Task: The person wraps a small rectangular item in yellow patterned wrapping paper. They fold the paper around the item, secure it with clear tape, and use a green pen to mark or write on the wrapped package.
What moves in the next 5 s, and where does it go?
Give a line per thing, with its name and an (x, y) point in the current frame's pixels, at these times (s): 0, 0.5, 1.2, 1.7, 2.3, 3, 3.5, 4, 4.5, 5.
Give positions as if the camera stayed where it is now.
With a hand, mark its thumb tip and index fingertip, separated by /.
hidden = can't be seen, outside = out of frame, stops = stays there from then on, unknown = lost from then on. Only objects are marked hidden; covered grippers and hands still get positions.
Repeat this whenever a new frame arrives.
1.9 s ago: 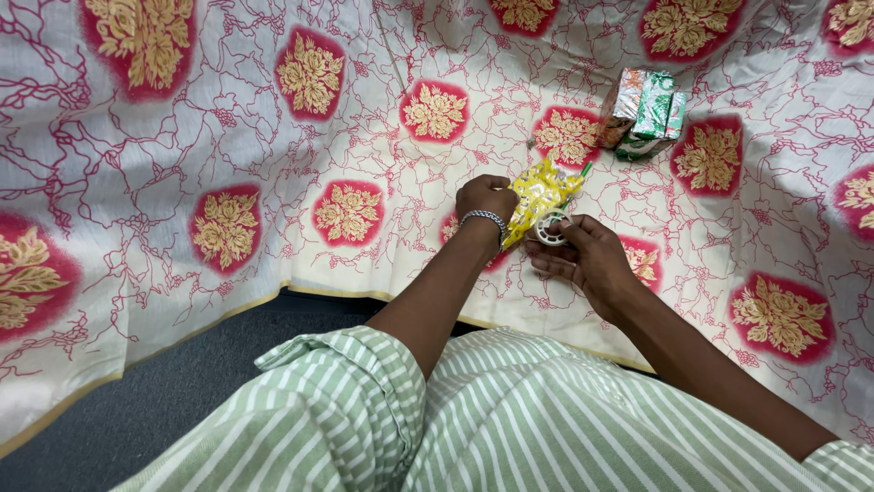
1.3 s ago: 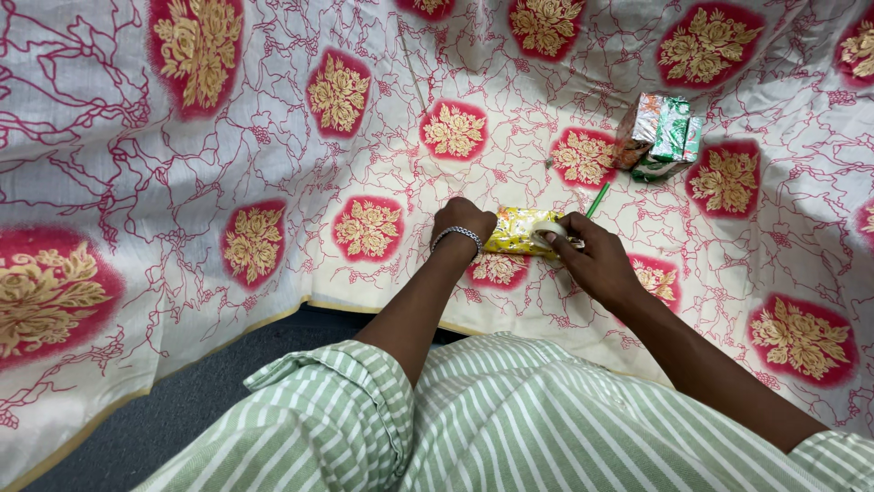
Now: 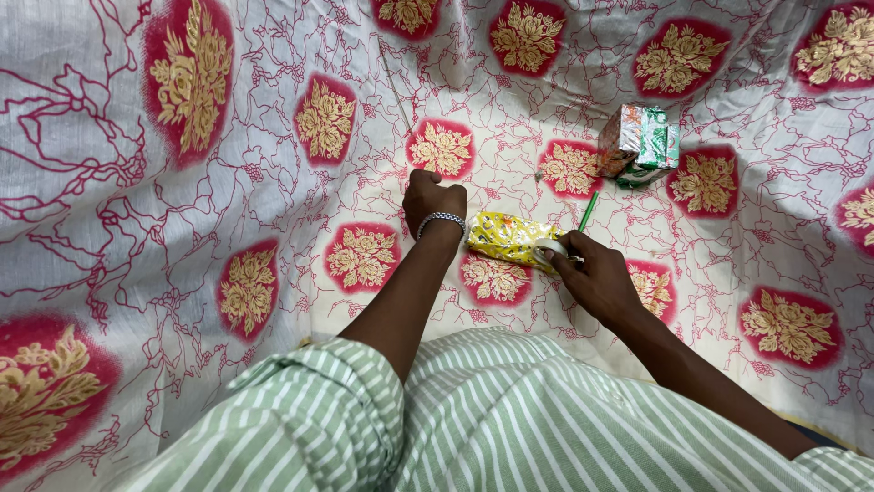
yellow patterned wrapped package: (511, 239) (520, 222) (531, 228) (541, 220) (551, 202) (535, 216) (527, 226) (530, 227) stops
clear tape roll: (550, 251) (534, 258) (557, 243) (566, 237) (558, 243) (555, 217) (550, 212) (555, 219) (549, 212) (548, 214)
left hand: (454, 192)/(434, 181) (503, 225)/(492, 221) (528, 206)/(492, 192) (540, 213)/(511, 187) (539, 213)/(529, 202) (531, 196)/(524, 220) (522, 203)/(515, 210) (514, 203)/(512, 206) (519, 211)/(498, 198) (522, 232)/(519, 219)
right hand: (549, 255)/(560, 251) (546, 251)/(541, 262) (563, 240)/(558, 246) (571, 235)/(572, 245) (560, 238)/(561, 239) (557, 218)/(555, 212) (550, 222)/(559, 211) (553, 224)/(545, 200) (549, 221)/(541, 196) (552, 222)/(548, 195)

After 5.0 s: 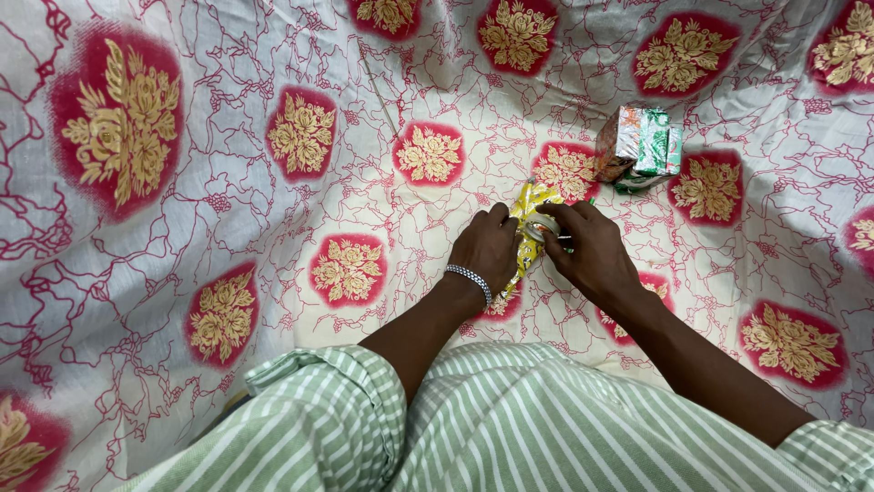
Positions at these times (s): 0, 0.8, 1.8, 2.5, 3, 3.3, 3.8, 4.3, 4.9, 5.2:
yellow patterned wrapped package: (527, 239) (532, 227) (535, 236) (533, 220) (544, 238) (542, 230) (537, 235) stops
clear tape roll: (541, 228) (543, 233) (543, 247) (511, 199) (527, 217) (523, 219) (526, 235) hidden hidden hidden
left hand: (515, 245)/(512, 231) (512, 264)/(508, 240) (519, 256)/(505, 215) (535, 237)/(538, 239) (534, 234)/(529, 188) (530, 231)/(521, 214) (527, 247)/(513, 218) (535, 248)/(509, 226) (534, 245)/(513, 251) (530, 238)/(510, 243)
right hand: (545, 237)/(541, 208) (550, 249)/(541, 218) (549, 265)/(567, 244) (559, 231)/(550, 246) (553, 234)/(547, 230) (556, 223)/(562, 215) (541, 249)/(553, 209) (546, 244)/(550, 210) (543, 247)/(545, 214) (542, 248)/(544, 219)

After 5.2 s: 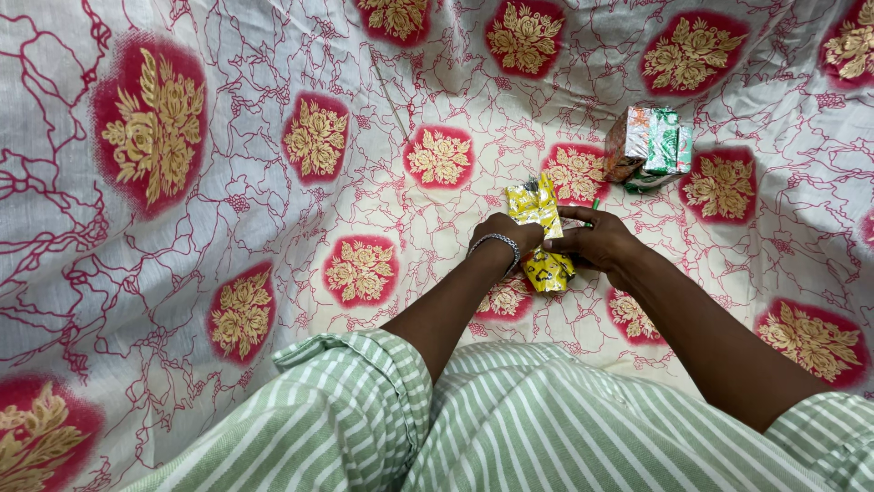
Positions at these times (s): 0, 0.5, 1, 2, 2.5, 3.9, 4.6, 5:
green pen: (594, 206) (594, 206) (594, 206) (609, 223) (611, 184) (574, 225) (558, 230) (558, 233)
left hand: (539, 235)/(519, 242) (533, 239)/(516, 249) (539, 243)/(508, 243) (532, 228)/(508, 230) (532, 230)/(510, 233) (525, 226)/(509, 230) (520, 231)/(512, 236) (518, 220)/(511, 229)
right hand: (552, 245)/(553, 217) (548, 246)/(550, 220) (541, 247)/(566, 218) (602, 223)/(589, 231) (609, 221)/(593, 202) (543, 237)/(538, 228) (539, 242)/(534, 230) (539, 245)/(535, 235)

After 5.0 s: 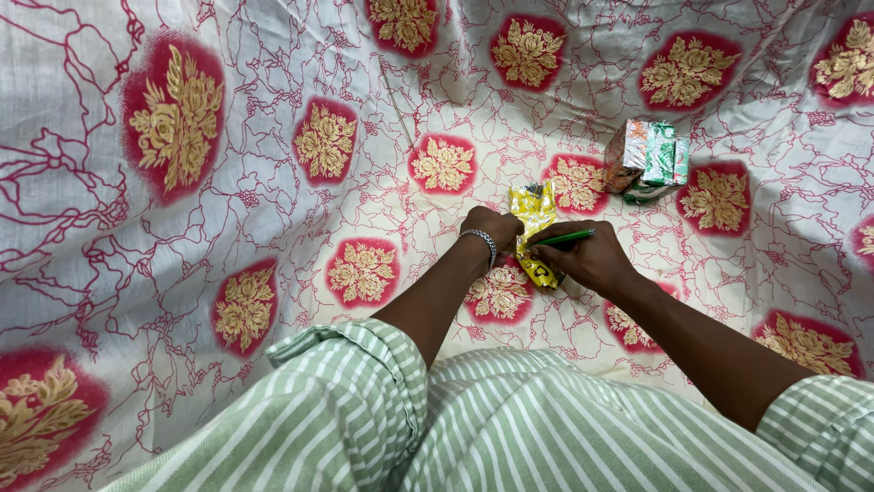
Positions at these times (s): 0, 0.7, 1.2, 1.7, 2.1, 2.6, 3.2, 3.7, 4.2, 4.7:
yellow patterned wrapped package: (537, 232) (548, 251) (548, 251) (566, 214) (557, 228) (605, 189) (572, 264) (556, 216) (557, 205) (572, 204)
clear tape roll: hidden hidden (562, 215) (600, 234) (602, 244) (603, 256) stops
green pen: (563, 239) (592, 232) (586, 217) (576, 248) stops
left hand: (521, 227)/(514, 236) (501, 207)/(498, 215) (579, 202)/(557, 192) (566, 202)/(522, 192) (531, 222)/(512, 230) (591, 144)/(583, 145) (589, 147)/(578, 141) (580, 128)/(567, 132) (463, 80)/(455, 80) (540, 120)/(517, 108)
right hand: (541, 252)/(538, 243) (594, 241)/(572, 212) (579, 226)/(580, 206) (593, 248)/(608, 229) (568, 241)/(577, 228) (597, 172)/(597, 143) (605, 187)/(599, 155) (620, 180)/(615, 155) (627, 171)/(627, 148) (628, 166)/(632, 137)

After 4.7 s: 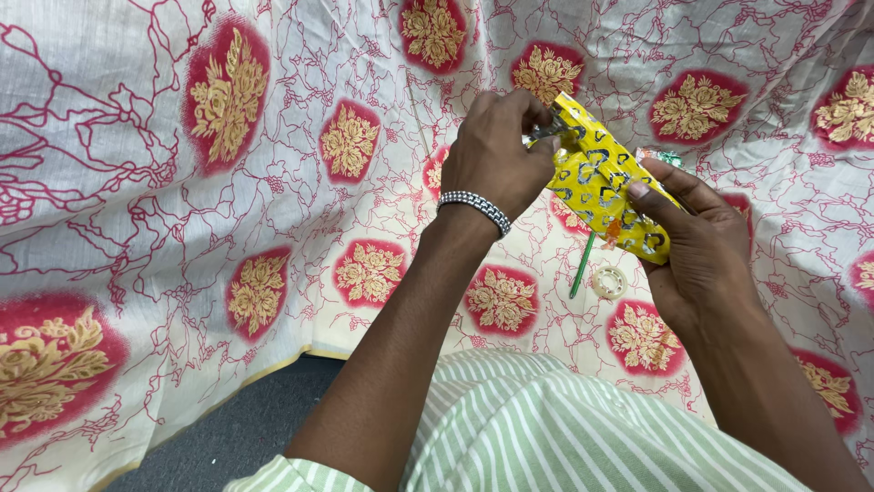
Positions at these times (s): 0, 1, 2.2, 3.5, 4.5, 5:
yellow patterned wrapped package: (604, 180) (616, 159) (582, 175) (732, 242) (566, 202) (558, 121)
left hand: (559, 143)/(538, 131) (598, 116)/(562, 129) (551, 155)/(528, 154) (597, 200)/(578, 177) (597, 174)/(608, 144) (614, 175)/(618, 161)
right hand: (638, 190)/(643, 165) (650, 173)/(637, 170) (601, 226)/(606, 227) (657, 259)/(683, 204) (597, 193)/(613, 185) (596, 183)/(612, 163)

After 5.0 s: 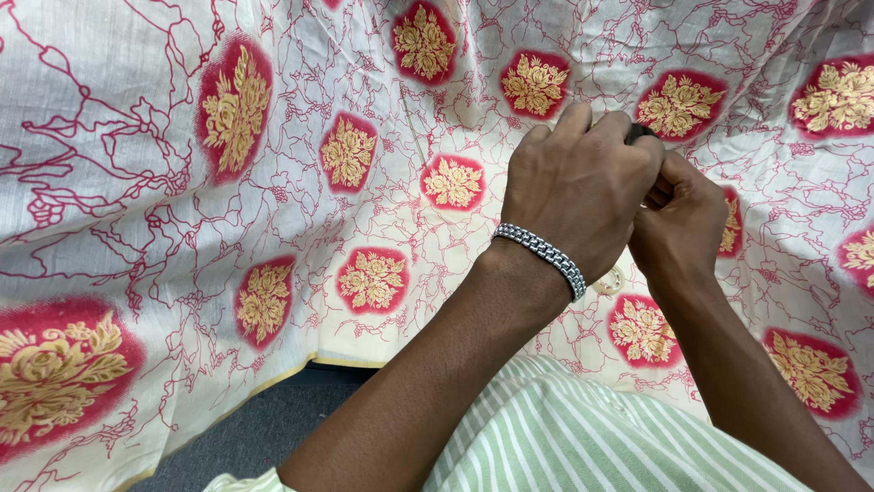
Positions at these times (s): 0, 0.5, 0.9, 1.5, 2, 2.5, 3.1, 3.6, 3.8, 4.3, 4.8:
yellow patterned wrapped package: (638, 134) (659, 122) (678, 113) (677, 105) (656, 128) (650, 139) (664, 143) (647, 115) (651, 134) (658, 128) (657, 122)
left hand: (629, 175)/(632, 163) (639, 153)/(642, 135) (646, 164)/(652, 140) (587, 142)/(593, 78) (589, 107)/(577, 107) (630, 157)/(615, 93) (671, 146)/(646, 131) (669, 175)/(643, 176) (687, 156)/(633, 158) (619, 196)/(591, 156) (597, 177)/(588, 160)
right hand: (607, 185)/(622, 164) (618, 177)/(627, 154) (623, 175)/(638, 146) (635, 154)/(649, 133) (679, 130)/(639, 142) (659, 155)/(625, 164) (651, 160)/(598, 174) (649, 149)/(624, 157) (664, 147)/(635, 150) (658, 136)/(636, 138) (646, 138)/(640, 135)

